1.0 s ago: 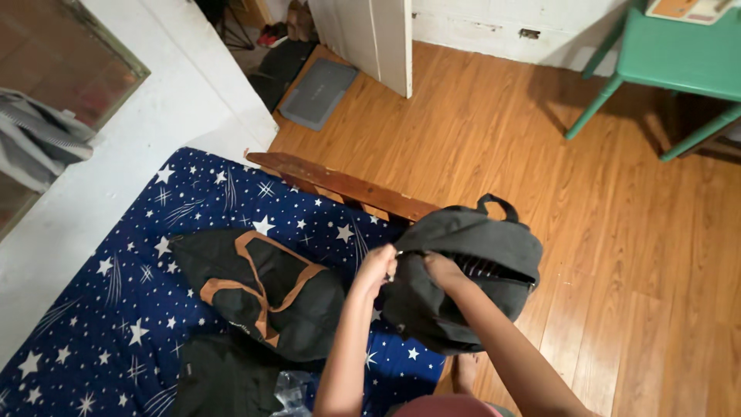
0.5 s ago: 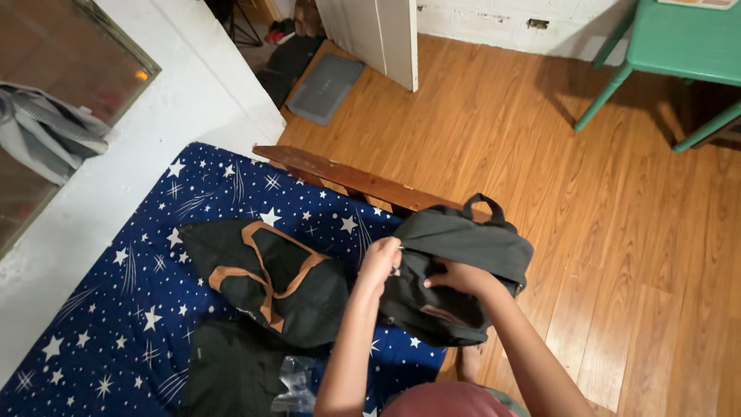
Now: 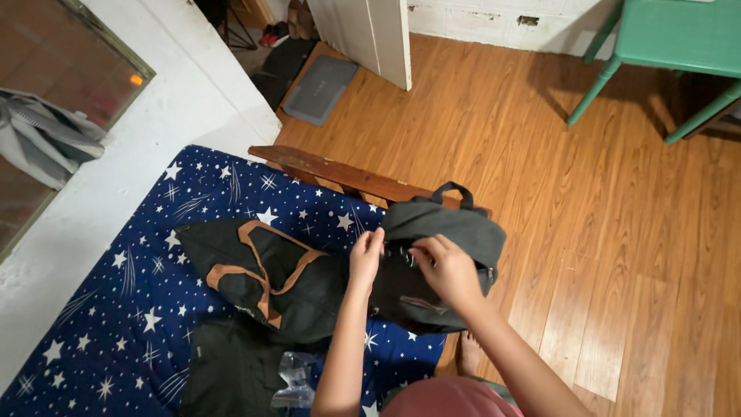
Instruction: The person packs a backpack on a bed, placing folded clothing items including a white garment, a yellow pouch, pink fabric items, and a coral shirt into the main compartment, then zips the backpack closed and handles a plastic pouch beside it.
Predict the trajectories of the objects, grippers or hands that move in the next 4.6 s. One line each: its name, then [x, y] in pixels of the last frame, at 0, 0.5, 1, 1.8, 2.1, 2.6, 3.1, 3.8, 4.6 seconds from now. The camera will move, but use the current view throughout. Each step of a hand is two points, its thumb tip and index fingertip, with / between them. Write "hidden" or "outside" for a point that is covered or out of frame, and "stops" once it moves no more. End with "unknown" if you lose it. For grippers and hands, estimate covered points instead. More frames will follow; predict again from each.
dark gray backpack: [438, 264] [440, 270] [434, 262] [431, 256] [429, 257] [438, 262] [435, 259] [443, 229] [440, 232]
left hand: [381, 231]/[381, 246] [368, 254]/[375, 255] [374, 244]/[376, 236] [467, 324]/[474, 304] [471, 311]/[477, 287] [458, 322]/[459, 307] [406, 299]/[412, 302] [412, 266]/[406, 277] [378, 261]/[374, 260]
right hand: [410, 255]/[416, 249] [389, 258]/[390, 258] [435, 250]/[434, 245] [485, 269]/[486, 270] [467, 261]/[472, 265] [455, 276]/[471, 247] [450, 240]/[450, 232] [431, 244]/[424, 225] [399, 258]/[390, 242]

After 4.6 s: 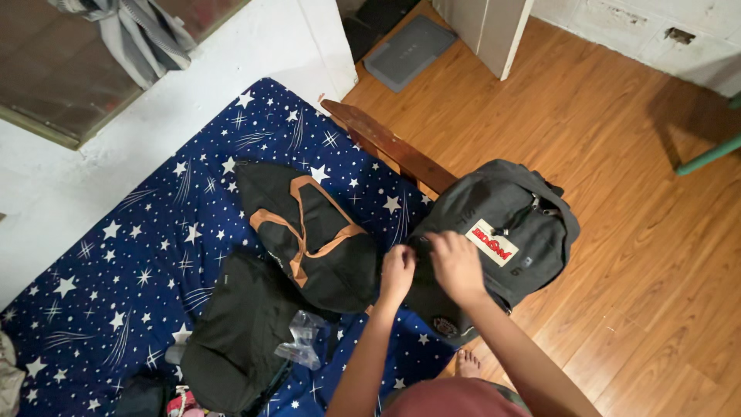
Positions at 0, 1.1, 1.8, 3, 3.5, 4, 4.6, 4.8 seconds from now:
dark gray backpack: [486, 246] [471, 241] [459, 233] [464, 232] [467, 234] [474, 253] stops
left hand: [412, 251]/[408, 249] [439, 275]/[435, 273] [481, 312]/[472, 291] [484, 303]/[475, 291] [511, 307]/[489, 298] [424, 333]/[417, 325] outside outside
right hand: [436, 257]/[432, 238] [488, 307]/[508, 295] [488, 306]/[501, 297] [512, 318]/[512, 303] [505, 288]/[499, 280] [436, 344]/[431, 341] outside outside

